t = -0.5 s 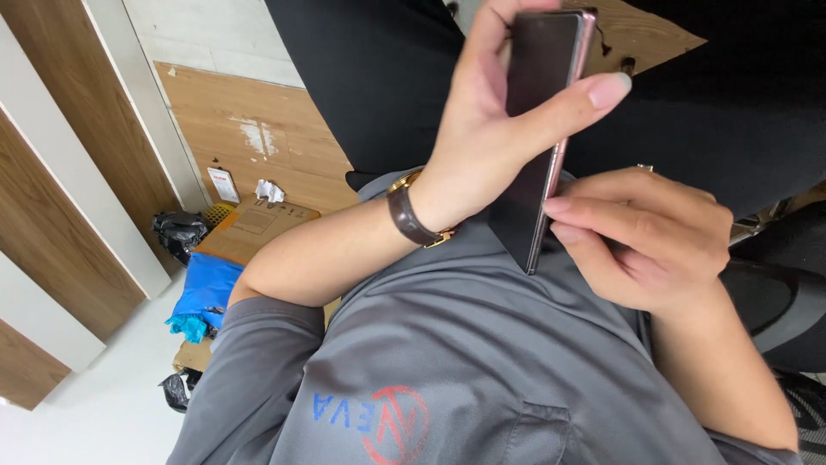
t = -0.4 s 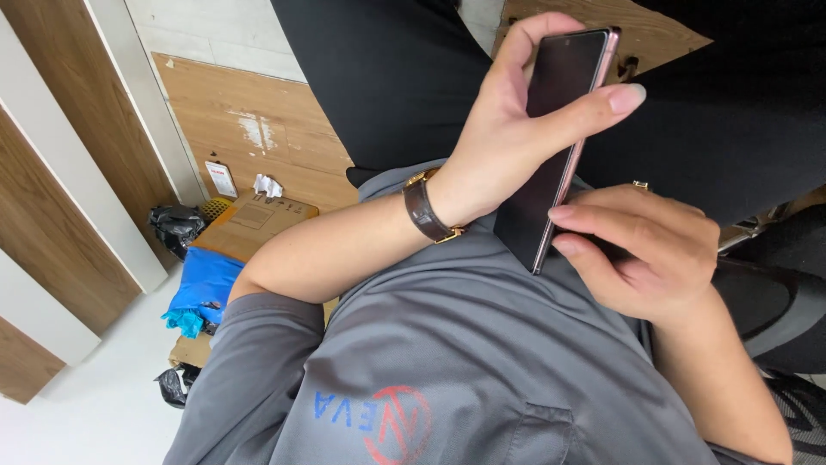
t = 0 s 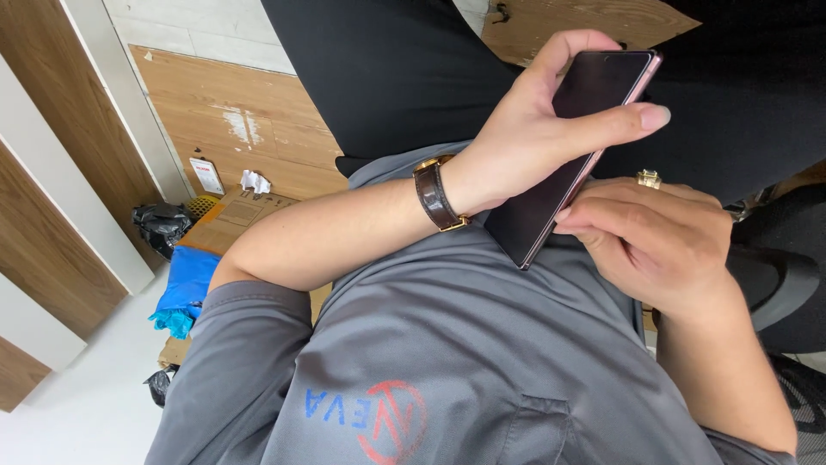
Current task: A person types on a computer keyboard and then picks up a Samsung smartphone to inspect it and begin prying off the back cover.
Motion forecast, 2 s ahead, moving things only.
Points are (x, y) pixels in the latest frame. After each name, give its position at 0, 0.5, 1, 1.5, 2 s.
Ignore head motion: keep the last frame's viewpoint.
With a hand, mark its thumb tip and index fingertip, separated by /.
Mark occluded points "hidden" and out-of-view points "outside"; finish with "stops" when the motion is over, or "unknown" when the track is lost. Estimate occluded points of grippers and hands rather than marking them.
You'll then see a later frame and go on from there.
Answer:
left hand: (651, 122)/(623, 57) (658, 133)/(632, 64) (656, 114)/(630, 59) (655, 132)/(630, 66) (653, 124)/(640, 60)
right hand: (561, 211)/(564, 215) (565, 219)/(577, 223) (570, 190)/(580, 210) (585, 186)/(567, 207) (561, 225)/(566, 227)

